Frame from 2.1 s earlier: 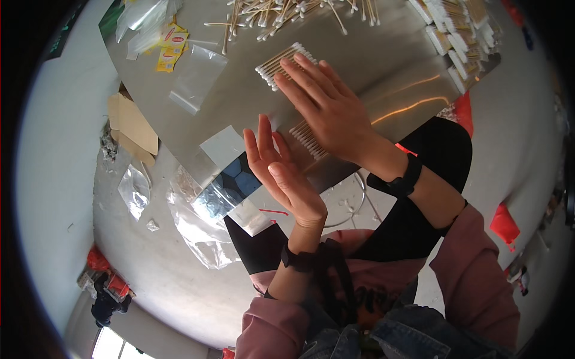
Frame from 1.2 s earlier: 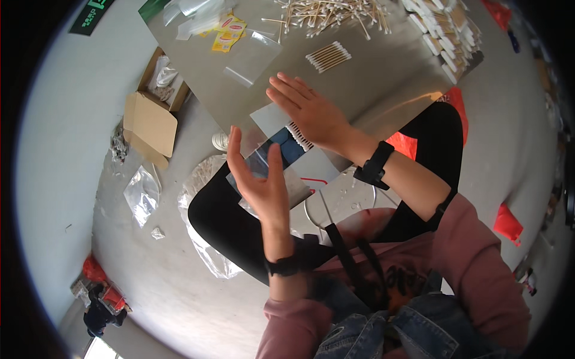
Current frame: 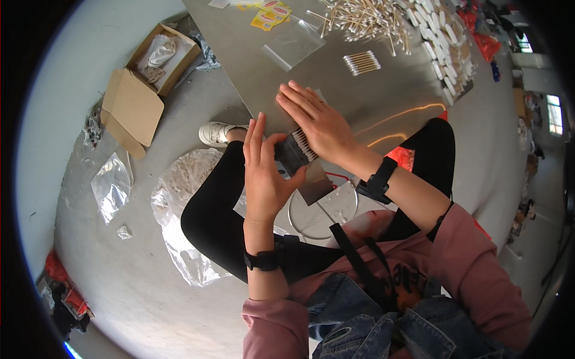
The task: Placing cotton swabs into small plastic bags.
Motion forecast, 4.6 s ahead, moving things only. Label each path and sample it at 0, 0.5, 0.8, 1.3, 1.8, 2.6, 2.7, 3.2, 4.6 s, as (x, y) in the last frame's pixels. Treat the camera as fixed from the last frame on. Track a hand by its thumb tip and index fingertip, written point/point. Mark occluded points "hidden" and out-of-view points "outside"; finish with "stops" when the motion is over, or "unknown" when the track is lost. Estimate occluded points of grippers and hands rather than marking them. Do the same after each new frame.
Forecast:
row of cotton swabs: (305, 145) (302, 147) (301, 147) (294, 153) (288, 155) (295, 155) (297, 154) (291, 155) (286, 151)
yellow paper label: hidden hidden hidden hidden hidden (280, 12) (281, 13) (295, 27) (289, 151)
left hand: (299, 168)/(284, 138) (298, 168)/(285, 139) (300, 171)/(284, 138) (298, 167)/(284, 138) (298, 166)/(283, 134) (294, 151)/(267, 144) (296, 154)/(269, 147) (292, 160)/(270, 157) (289, 161)/(273, 157)

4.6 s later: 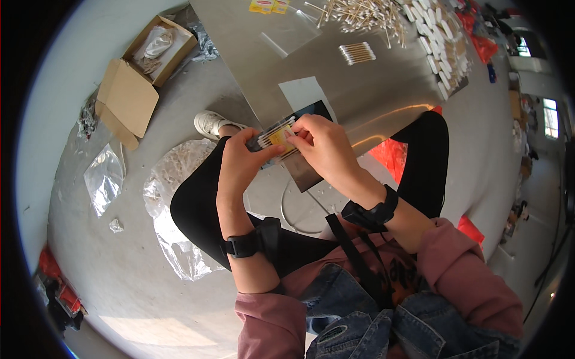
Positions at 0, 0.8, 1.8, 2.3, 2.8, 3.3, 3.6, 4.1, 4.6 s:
row of cotton swabs: (358, 53) (358, 53) (353, 54) (345, 68) (349, 82) (354, 92) (357, 89) stops
small bunch of cotton swabs: hidden hidden hidden hidden (331, 33) (340, 80) (353, 74) hidden hidden
left hand: (282, 148)/(265, 145) (246, 135)/(258, 144) (223, 135)/(220, 129) (319, 54)/(313, 43) (338, 37)/(336, 33) (331, 88)/(334, 83) (361, 101)/(346, 66) (374, 115)/(344, 77) (375, 111)/(344, 74)
right hand: (290, 135)/(299, 132) (321, 106)/(296, 92) (364, 56)/(361, 40) (348, 73)/(347, 63) (354, 90)/(353, 77) (359, 97)/(356, 88) (381, 71)/(381, 65) (359, 76)/(360, 74) (364, 82)/(366, 80)

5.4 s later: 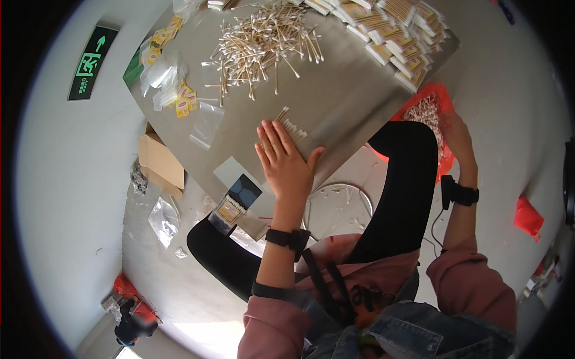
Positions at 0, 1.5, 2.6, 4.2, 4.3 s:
left hand: (321, 143)/(270, 121) (322, 152)/(269, 135) unknown
right hand: (441, 117)/(442, 112) (319, 90)/(305, 83) (314, 133)/(316, 140) (309, 120)/(297, 124) (309, 120)/(297, 125)

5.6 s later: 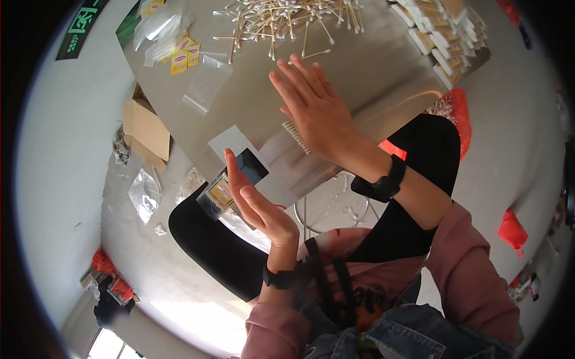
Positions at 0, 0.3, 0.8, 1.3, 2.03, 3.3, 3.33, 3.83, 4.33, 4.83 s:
row of cotton swabs: (301, 135) (294, 140) (262, 158) (264, 157) (264, 152) stops
single cotton swab: hidden hidden hidden hidden hidden (316, 165) (341, 153) hidden hidden hidden
single cotton swab: (315, 55) (315, 55) (315, 55) (315, 55) (315, 55) (315, 55) (315, 55) (315, 55) (289, 108) (264, 165)
left hand: (239, 188)/(227, 153) (216, 194)/(212, 155) (227, 170)/(227, 137) (238, 195)/(256, 183) (266, 195)/(287, 217) (345, 216)/(329, 228) (340, 214)/(325, 228) (327, 199)/(311, 216) (236, 193)/(256, 215) (220, 190)/(227, 183)
right hand: (286, 103)/(280, 73) (285, 109)/(266, 85) (254, 130)/(234, 107) (253, 130)/(235, 109) (256, 120)/(238, 102) (330, 160)/(334, 158) (354, 154)/(360, 151) (393, 75)/(393, 70) (339, 151)/(336, 150) (297, 152)/(285, 145)

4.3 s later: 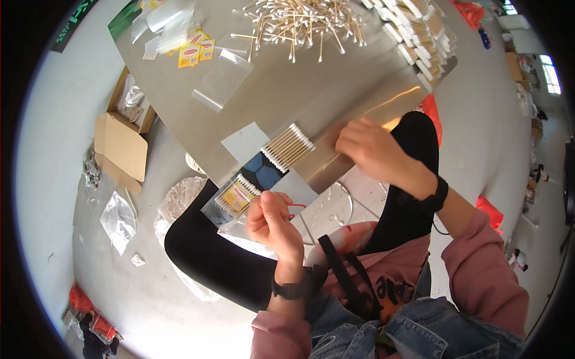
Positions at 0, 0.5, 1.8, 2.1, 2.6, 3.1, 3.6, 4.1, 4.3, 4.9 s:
row of cotton swabs: (287, 148) (286, 148) (266, 170) (262, 173) (259, 179) (250, 185) (250, 185) stops
small clear plastic bag: (225, 206) (225, 206) (235, 196) (240, 193) (244, 190) (245, 190) (240, 193) (232, 199) (229, 204) (231, 199)
single cotton swab: (320, 104) (298, 157) hidden hidden hidden hidden hidden hidden hidden hidden
left hand: (263, 191)/(282, 214) (240, 191)/(246, 184) (212, 180)/(220, 191) (216, 174)/(229, 182) (219, 173)/(233, 181) (221, 172)/(232, 180) (211, 175)/(229, 188) (200, 187)/(222, 197) (193, 204)/(216, 200) (221, 212)/(227, 204)
right hand: (349, 149)/(347, 148) (312, 151)/(305, 143) (259, 144)/(235, 124) (253, 148)/(234, 128) (250, 153)/(226, 136) (242, 165)/(218, 145) (248, 150)/(237, 121) (247, 168)/(233, 144) (252, 162)/(236, 142) (251, 165)/(236, 145)

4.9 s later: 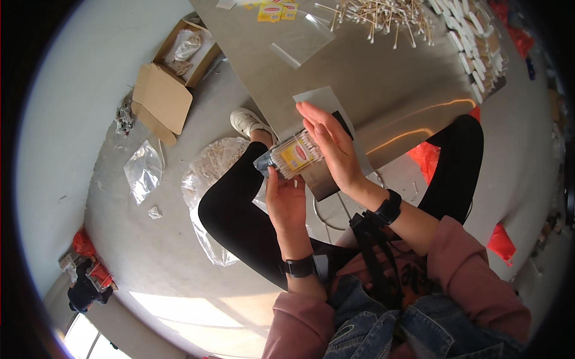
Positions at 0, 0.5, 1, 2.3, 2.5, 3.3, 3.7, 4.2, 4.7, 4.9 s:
loose bunch of cotton swabs: hidden hidden hidden hidden hidden hidden hidden (346, 25) (359, 50) (374, 76)
left hand: (267, 171)/(275, 164) (271, 169)/(279, 162) (273, 170)/(279, 164) (291, 163)/(284, 160) (278, 166)/(281, 162) (259, 163)/(271, 160) (267, 140)/(246, 131) (350, 32)/(327, 8) (355, 61)/(356, 55) (363, 87)/(366, 79)
right hand: (318, 125)/(302, 104) (323, 121)/(307, 101) (319, 125)/(303, 104) (312, 131)/(301, 105) (318, 127)/(304, 104) (330, 122)/(312, 98) (394, 60)/(393, 39) (395, 66)/(397, 43) (399, 74)/(398, 52) (390, 84)/(381, 59)

